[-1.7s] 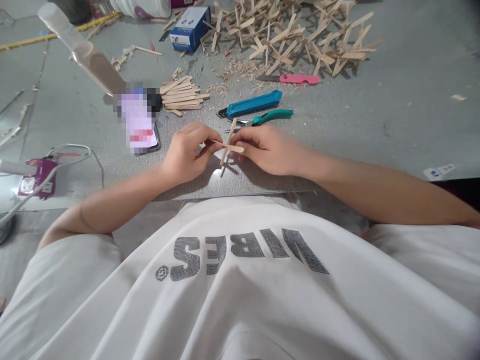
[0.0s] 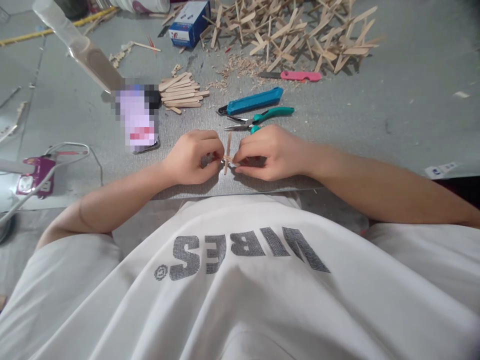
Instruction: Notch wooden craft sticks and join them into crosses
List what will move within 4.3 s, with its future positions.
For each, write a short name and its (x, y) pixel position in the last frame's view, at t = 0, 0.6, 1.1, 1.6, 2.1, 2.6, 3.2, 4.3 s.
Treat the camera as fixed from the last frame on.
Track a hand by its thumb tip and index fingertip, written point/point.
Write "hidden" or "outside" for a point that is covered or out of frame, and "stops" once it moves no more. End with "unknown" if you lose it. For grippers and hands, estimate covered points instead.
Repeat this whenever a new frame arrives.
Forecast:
wooden craft stick cross: (227, 159) (227, 146) outside (294, 21) hidden hidden hidden hidden
teal-handled pliers: (257, 122) (257, 122) (257, 122) (257, 122) (257, 122) (256, 124) (288, 111) (321, 84)
left hand: (215, 161)/(217, 165) (195, 126)/(196, 130) (202, 128)/(202, 132) (208, 132)/(207, 136) (210, 134)/(212, 136) (170, 109)/(175, 110) (169, 105)/(176, 110) (192, 149)/(195, 158)
right hand: (234, 169)/(239, 169) (240, 150)/(238, 157) outside (292, 16)/(292, 20) outside/(295, 9) (248, 146)/(249, 125) (280, 132)/(274, 128) (251, 104)/(240, 110)

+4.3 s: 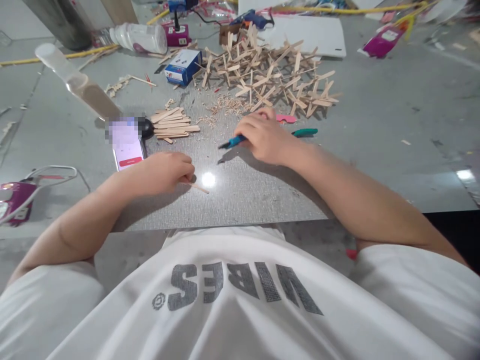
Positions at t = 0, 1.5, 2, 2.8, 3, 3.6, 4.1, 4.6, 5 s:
blue utility knife: (240, 139) (309, 87) (298, 99) (256, 157) (251, 163) (248, 154) (247, 170) (272, 175) (261, 196)
wooden craft stick: (197, 186) (213, 161) (226, 118) (210, 182) (207, 181) (208, 190) (210, 189) (213, 190) (219, 197)
left hand: (181, 177)/(184, 184) (195, 152)/(200, 159) (204, 122)/(211, 126) (193, 174)/(196, 179) (189, 170)/(193, 174) (191, 177)/(194, 185) (193, 176)/(197, 183) (196, 174)/(202, 182) (205, 181)/(207, 187)
right hand: (237, 139)/(228, 142) (304, 91)/(282, 80) (296, 98)/(272, 95) (247, 150)/(240, 152) (240, 153)/(240, 142) (243, 145)/(250, 152) (239, 158)/(234, 164) (242, 185)/(237, 180) (228, 202)/(221, 195)

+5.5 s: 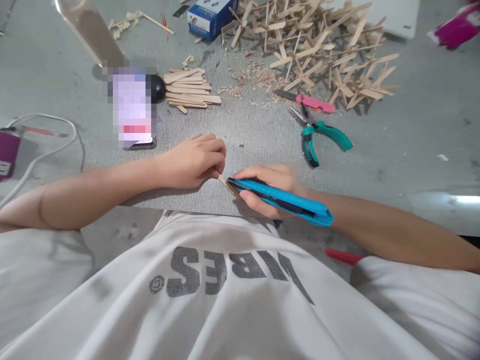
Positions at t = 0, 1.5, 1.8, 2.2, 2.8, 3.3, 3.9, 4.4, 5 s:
blue utility knife: (282, 199) (278, 202) (278, 200) (275, 202) (273, 203) (272, 205) (275, 204) stops

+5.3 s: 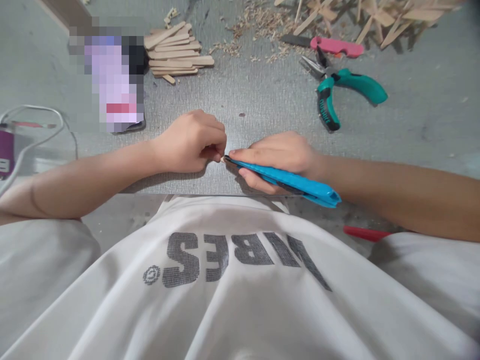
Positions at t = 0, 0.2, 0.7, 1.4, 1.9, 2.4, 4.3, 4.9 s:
blue utility knife: (285, 180) (286, 180) (285, 182) (283, 187) (284, 187) (288, 188) stops
left hand: (215, 151)/(214, 160) (215, 150)/(214, 157) (221, 151)/(217, 135) (221, 152)/(215, 132) stops
right hand: (241, 169)/(223, 162) (241, 169)/(223, 161) (240, 172)/(222, 164) (241, 173)/(223, 165) (242, 174)/(224, 165) (246, 173)/(229, 166) (246, 175)/(230, 169) (255, 177)/(231, 171)

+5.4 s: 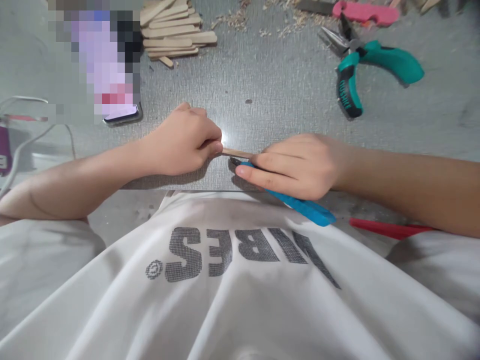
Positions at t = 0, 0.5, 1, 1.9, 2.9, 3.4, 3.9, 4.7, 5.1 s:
left hand: (216, 145)/(204, 158) (217, 149)/(204, 162) (217, 147)/(205, 161) (215, 146)/(200, 158) (216, 147)/(202, 156) (217, 149)/(199, 156) (215, 154)/(195, 156) (214, 156)/(195, 156) (214, 152)/(196, 157)
right hand: (250, 173)/(233, 171) (248, 172)/(229, 174) (247, 172)/(229, 175) (249, 171)/(227, 173) (244, 170)/(226, 172) (242, 176)/(225, 171) (243, 177)/(223, 173) (245, 177)/(224, 174) (248, 178)/(227, 174)

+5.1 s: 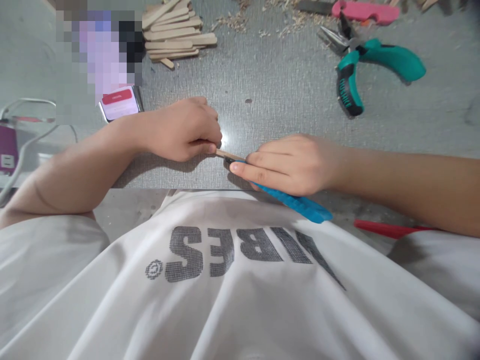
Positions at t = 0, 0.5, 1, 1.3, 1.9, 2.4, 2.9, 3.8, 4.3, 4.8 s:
blue utility knife: (281, 192) (283, 193) (286, 193) (292, 197) (307, 154) (366, 132) (315, 162) (315, 159) (315, 159) (326, 146)
left hand: (214, 151)/(196, 156) (213, 153)/(194, 157) (216, 152)/(195, 158) (215, 150)/(192, 157) (217, 149)/(199, 161) (228, 177)/(222, 147) (231, 189)/(239, 145) (237, 190)/(238, 144) (235, 188)/(239, 144) (236, 189)/(232, 145)
right hand: (248, 178)/(227, 174) (253, 176)/(233, 170) (250, 177)/(232, 175) (256, 179)/(237, 184) (245, 153)/(233, 136) (268, 132)/(257, 118) (250, 162)/(237, 149) (252, 159)/(232, 156) (251, 157)/(232, 154) (242, 153)/(228, 153)

